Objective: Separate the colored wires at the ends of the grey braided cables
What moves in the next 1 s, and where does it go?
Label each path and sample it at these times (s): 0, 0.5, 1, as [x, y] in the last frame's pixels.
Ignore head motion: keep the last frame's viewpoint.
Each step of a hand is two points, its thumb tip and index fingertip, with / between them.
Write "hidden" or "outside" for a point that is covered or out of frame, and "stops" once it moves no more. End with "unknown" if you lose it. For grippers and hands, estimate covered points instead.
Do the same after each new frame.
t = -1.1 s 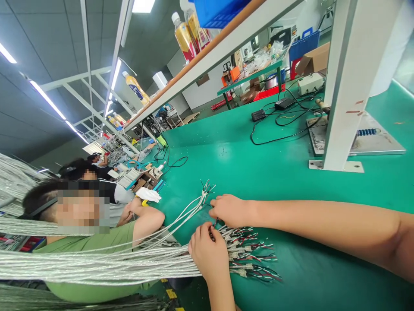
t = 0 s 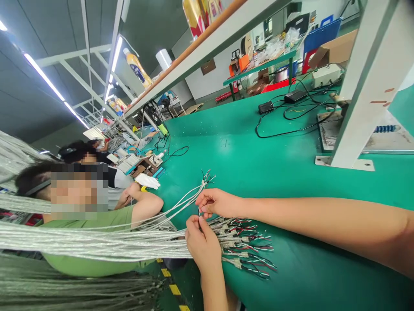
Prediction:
right hand: [203, 211]/[199, 206] [206, 217]/[201, 208] [208, 218]/[203, 207]

